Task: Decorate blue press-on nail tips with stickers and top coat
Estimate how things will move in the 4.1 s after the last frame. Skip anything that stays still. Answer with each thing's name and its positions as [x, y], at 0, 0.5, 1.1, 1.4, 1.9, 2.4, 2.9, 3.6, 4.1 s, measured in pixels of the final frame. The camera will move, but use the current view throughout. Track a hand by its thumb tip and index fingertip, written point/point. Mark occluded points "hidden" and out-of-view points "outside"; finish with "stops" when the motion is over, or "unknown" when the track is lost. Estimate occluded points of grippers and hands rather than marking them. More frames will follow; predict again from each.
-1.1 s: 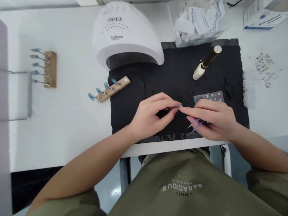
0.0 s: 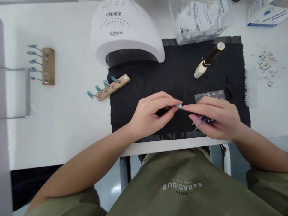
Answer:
blue nail tip on metal holder: [180, 107] [180, 109] [184, 114] [183, 114] stops
purple-blue tweezers: [200, 121] [198, 121] [210, 127] [209, 127] [208, 130] [207, 130] [210, 129] [215, 129] [211, 131]
left hand: [175, 106]/[182, 106] [174, 106]/[183, 106] [177, 110]/[184, 110] [176, 111]/[183, 111] stops
right hand: [192, 113]/[181, 110] [190, 114]/[181, 111] [189, 114]/[184, 116] stops

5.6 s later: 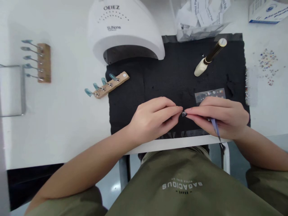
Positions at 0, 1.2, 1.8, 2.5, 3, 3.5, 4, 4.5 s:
blue nail tip on metal holder: [184, 114] [177, 100] [175, 99] [176, 98] [177, 100] [176, 98] [185, 112] [185, 115]
purple-blue tweezers: [215, 127] [260, 82] [231, 69] [237, 71] stops
cream top coat bottle: [201, 68] [201, 68] [201, 68] [201, 68] [202, 68] [184, 94] [182, 100] [181, 103]
gold brush cap: [215, 51] [215, 51] [215, 51] [215, 51] [217, 52] [206, 73] [201, 83] [202, 89]
left hand: [178, 111]/[182, 112] [175, 102]/[180, 103] [173, 101]/[178, 101] [175, 102]/[177, 101] [175, 101]/[178, 102] [178, 101]/[181, 99] [180, 108]/[188, 110] [180, 112]/[186, 114]
right hand: [188, 115]/[183, 115] [255, 88]/[227, 85] [228, 73]/[230, 70] [234, 55]/[245, 36] [211, 56]/[211, 58] [200, 62]/[202, 76] [185, 80]/[201, 86] [199, 97]/[194, 91]

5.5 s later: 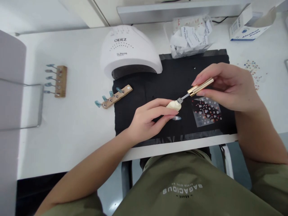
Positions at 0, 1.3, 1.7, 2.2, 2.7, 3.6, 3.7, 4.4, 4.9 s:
blue nail tip on metal holder: [177, 118] [166, 102] [170, 102] [166, 104] [171, 109] [172, 114] [171, 114] [172, 115] [172, 112]
cream top coat bottle: [174, 106] [168, 96] [171, 94] [175, 93] [171, 93] stops
gold brush cap: [200, 87] [182, 78] [183, 77] [183, 76] [200, 72] [186, 88] [185, 90] [189, 83] [193, 79]
left hand: [172, 114]/[176, 116] [168, 105]/[170, 102] [169, 106]/[173, 102] [163, 103]/[168, 103] [166, 108]/[171, 109] [166, 114]/[173, 114] [165, 114]/[172, 115] [164, 115]/[171, 115] [162, 111]/[170, 111]
right hand: [196, 96]/[195, 87] [174, 108]/[172, 73] [173, 103]/[173, 70] [178, 97]/[173, 73] [184, 100]/[195, 61] [179, 110]/[170, 79] [179, 110]/[171, 86] unknown

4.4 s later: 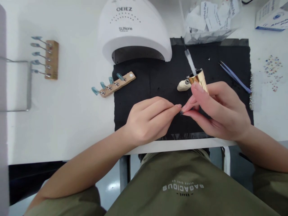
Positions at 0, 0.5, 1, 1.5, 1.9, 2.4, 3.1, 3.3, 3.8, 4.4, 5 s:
blue nail tip on metal holder: [181, 112] [182, 108] [177, 100] [177, 100] [178, 101] stops
gold brush cap: [220, 73] [228, 66] [225, 80] [223, 92] [221, 95] [216, 97] [219, 97] [222, 94] [219, 98] [221, 93] [217, 99]
left hand: [172, 111]/[181, 112] [171, 106]/[180, 107] [171, 99]/[175, 100] [170, 99]/[177, 100] [169, 101]/[177, 101] [170, 102]/[177, 101] [169, 102]/[178, 104] [169, 102]/[177, 103] [171, 102]/[178, 104] [169, 103]/[176, 104] [169, 102]/[179, 104]

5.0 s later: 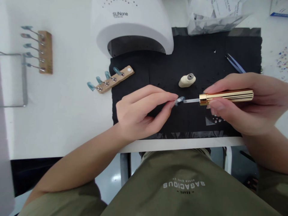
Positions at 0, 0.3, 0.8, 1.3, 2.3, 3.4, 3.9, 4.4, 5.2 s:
blue nail tip on metal holder: [180, 100] [178, 100] [180, 100] [178, 102] [177, 100] [178, 100] [177, 96] [179, 97] [175, 91]
gold brush cap: [226, 97] [230, 91] [230, 98] [230, 93] [226, 93] [226, 94] [240, 93] [222, 98] [230, 95]
left hand: [170, 99]/[181, 102] [169, 98]/[178, 101] [171, 99]/[179, 102] [171, 101]/[182, 104] [173, 101]/[178, 101] [173, 101]/[179, 102] [174, 98]/[181, 101] [174, 101]/[180, 102] [174, 100]/[174, 96]
right hand: [199, 103]/[201, 89] [206, 95]/[208, 84] [204, 102]/[205, 87] [205, 96]/[208, 88] [201, 96]/[204, 88] [203, 98]/[205, 87] [211, 96]/[212, 82] [197, 105]/[203, 84] [202, 101]/[206, 82]

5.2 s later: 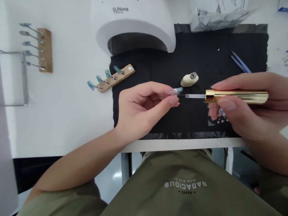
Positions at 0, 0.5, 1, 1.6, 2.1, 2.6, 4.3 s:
blue nail tip on metal holder: [177, 91] [179, 94] [175, 93] [177, 95] [180, 102] [180, 104] [180, 105]
gold brush cap: [237, 97] [230, 97] [245, 93] [249, 85] [249, 89] [231, 96] hidden
left hand: [176, 100]/[177, 96] [179, 103]/[180, 101] [175, 101]/[179, 97] [171, 93]/[180, 97] [173, 99]/[180, 99] [171, 97]/[182, 98] [172, 99]/[185, 104]
right hand: [206, 102]/[211, 82] [201, 104]/[207, 85] [213, 97]/[215, 82] [228, 79]/[222, 75] [220, 99]/[221, 77] [203, 107]/[212, 86] unknown

